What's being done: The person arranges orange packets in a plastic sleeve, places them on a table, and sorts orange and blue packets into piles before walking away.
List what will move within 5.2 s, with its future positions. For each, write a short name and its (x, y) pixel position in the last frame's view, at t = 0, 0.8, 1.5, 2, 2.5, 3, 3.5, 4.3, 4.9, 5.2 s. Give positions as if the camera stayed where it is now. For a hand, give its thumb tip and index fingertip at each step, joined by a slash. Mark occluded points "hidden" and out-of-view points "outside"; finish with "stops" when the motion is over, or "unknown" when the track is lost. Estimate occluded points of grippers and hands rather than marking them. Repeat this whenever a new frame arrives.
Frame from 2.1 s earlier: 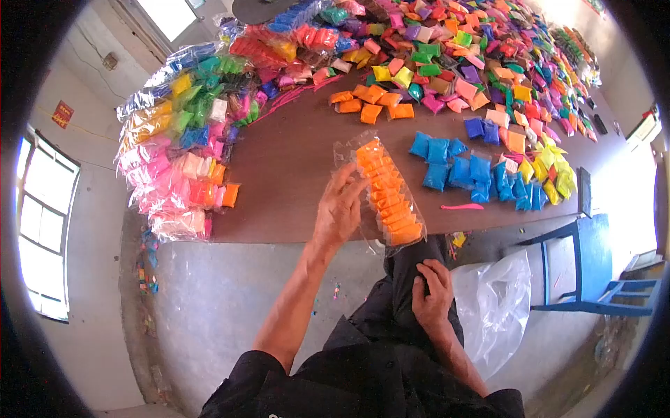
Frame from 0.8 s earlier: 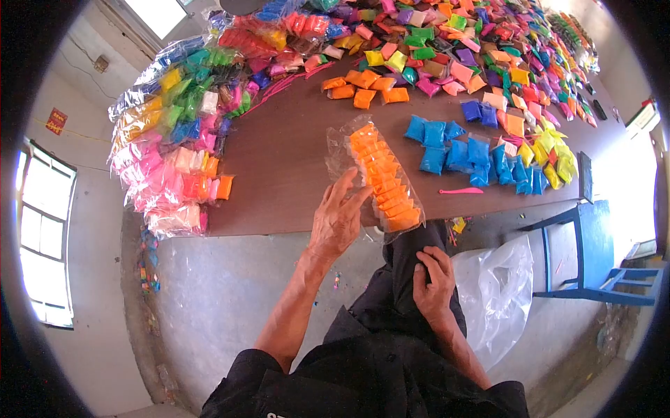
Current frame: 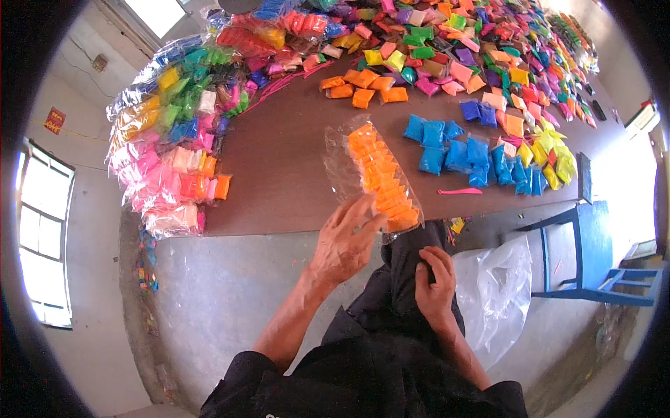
clear plastic sleeve of orange packets: (381, 178) (361, 178) (339, 180) (338, 177) (337, 166) (334, 173) (337, 177) (335, 180) stops
left hand: (367, 228)/(378, 211) (321, 216)/(320, 212) (289, 191)/(289, 187) (314, 210)/(294, 188) (314, 208)/(304, 187) (310, 210)/(268, 175) (315, 216)/(284, 186) (303, 210)/(286, 191) (301, 213)/(283, 185) (296, 205)/(284, 185)
right hand: (423, 265)/(424, 252) (368, 238)/(369, 216) (362, 120)/(375, 109) (372, 118)/(371, 116) (385, 113)/(387, 112) (390, 130)/(388, 122) (393, 134)/(388, 134) (404, 142)/(391, 144) (397, 163)/(394, 146) (387, 190)/(391, 158)

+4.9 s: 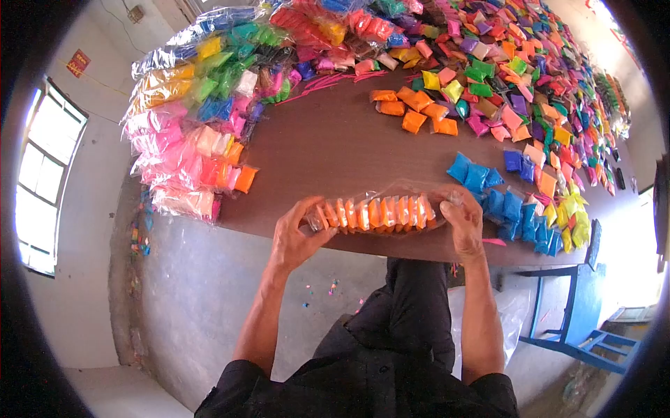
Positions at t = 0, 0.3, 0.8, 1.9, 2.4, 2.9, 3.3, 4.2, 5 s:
clear plastic sleeve of orange packets: (375, 213) (377, 212) (372, 215) (364, 214) stops
left hand: (333, 232)/(320, 198) (329, 223)/(320, 198) (324, 219)/(319, 203) (321, 208)/(320, 197) (334, 203)/(331, 194) (327, 198)/(329, 191) (338, 212)/(331, 190) (339, 203)/(338, 195) (339, 233)/(342, 207)
right hand: (443, 205)/(442, 186) (429, 231)/(438, 199) (424, 216)/(434, 208) (415, 202)/(410, 190) (400, 201)/(401, 193) (398, 197)/(402, 195) (397, 196)/(398, 193) (398, 197)/(392, 193) (399, 208)/(391, 197)

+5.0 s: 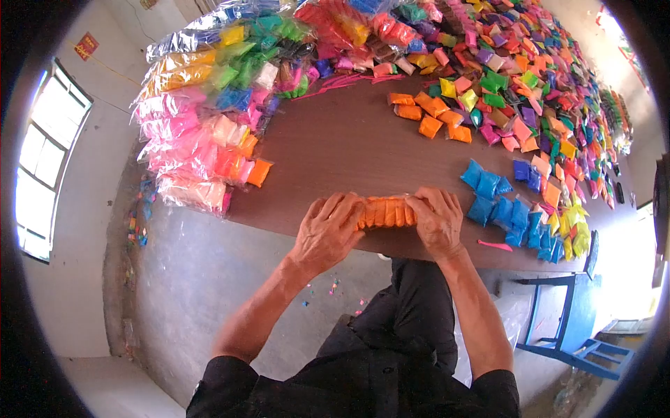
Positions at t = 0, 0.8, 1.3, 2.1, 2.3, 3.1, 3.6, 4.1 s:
clear plastic sleeve of orange packets: (381, 211) (392, 213) (392, 213) (390, 210) (390, 213) (395, 262) (376, 206) (364, 125)
left hand: (358, 231)/(363, 206) (354, 227)/(357, 207) (354, 225)/(355, 208) (355, 225)/(355, 206) (354, 226)/(354, 206) (349, 281)/(333, 260) (333, 226)/(318, 198) (315, 134)/(301, 121)
right hand: (418, 209)/(411, 198) (416, 232)/(424, 214) (431, 218)/(434, 212) (431, 211)/(440, 202) (429, 218)/(442, 204) (450, 265)/(471, 244) (441, 200)/(450, 194) (429, 124)/(432, 126)

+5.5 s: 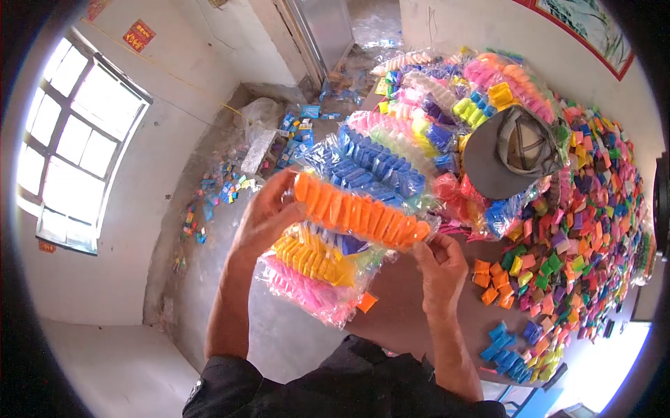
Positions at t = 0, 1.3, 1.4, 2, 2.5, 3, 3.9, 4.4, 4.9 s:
clear plastic sleeve of orange packets: (360, 214) (341, 198) stops
single orange packet: (366, 302) (366, 302) (366, 302) (366, 302) (366, 302) (366, 302) (424, 324) (456, 337) (452, 338)
left hand: (305, 207)/(301, 173) (289, 177)/(280, 155) (282, 168)/(270, 149) (430, 319)/(435, 306) (397, 378)/(396, 369) (373, 326)/(369, 311) (425, 328)/(426, 322) (460, 345)/(461, 335) (426, 357)/(426, 352)
right hand: (420, 244)/(428, 237) (390, 257)/(396, 251) (393, 267)/(398, 261) (453, 362)/(454, 361) (468, 405)/(465, 406) (464, 412)/(461, 412) outside outside outside

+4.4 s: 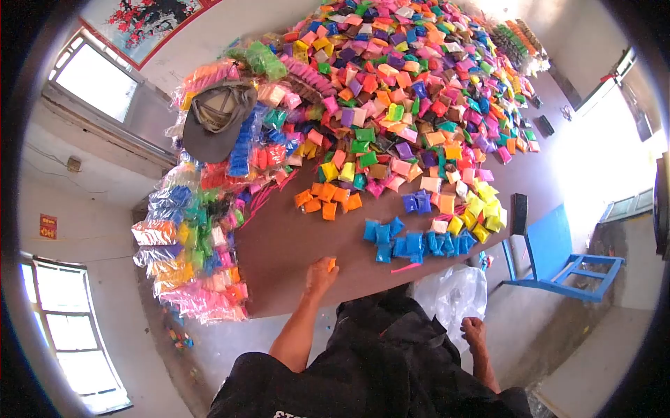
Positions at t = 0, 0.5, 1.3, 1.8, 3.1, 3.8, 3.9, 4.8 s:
left hand: (337, 268)/(332, 259) (327, 298)/(324, 294) (353, 292)/(351, 287) (382, 294)/(378, 290) (375, 289)/(370, 290) (379, 297)/(374, 297) (387, 292)/(383, 292) (408, 304)/(404, 305)
right hand: (465, 319)/(463, 321) (449, 332)/(446, 335) (444, 353)/(441, 355) (480, 323)/(477, 325) (494, 288)/(490, 292) (503, 273)/(499, 277) (510, 272)/(506, 276) (513, 269)/(509, 273)

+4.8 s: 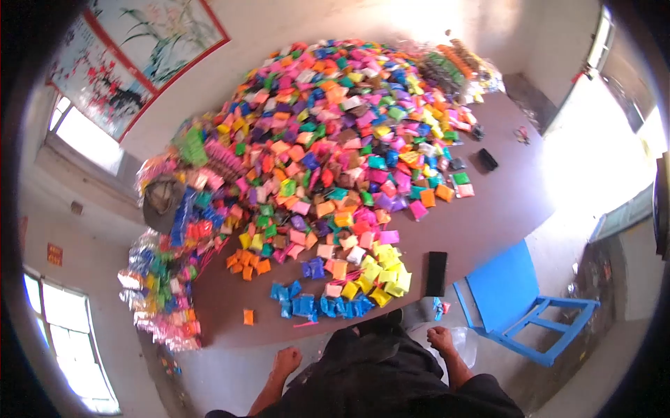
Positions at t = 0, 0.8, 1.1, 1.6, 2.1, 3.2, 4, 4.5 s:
single orange packet: (248, 317) (248, 317) (248, 317) (248, 317) (248, 317) (248, 317) (234, 301) (229, 308)
bunch of loose orange packets: (247, 263) (247, 263) (247, 263) (242, 258) (229, 265) (224, 282) stops
left hand: (300, 355)/(299, 355) (254, 287)/(250, 285) (253, 270)/(238, 260) (265, 264)/(247, 249) (240, 281)/(229, 268) (232, 305)/(225, 304) (236, 302)/(225, 298) (228, 290)/(218, 282)
right hand: (429, 330)/(427, 333) (389, 319)/(392, 321) (384, 335)/(388, 337) (372, 336)/(375, 339) (368, 333)/(373, 337) (356, 323)/(362, 326) (357, 321)/(363, 325) (365, 320)/(370, 324)

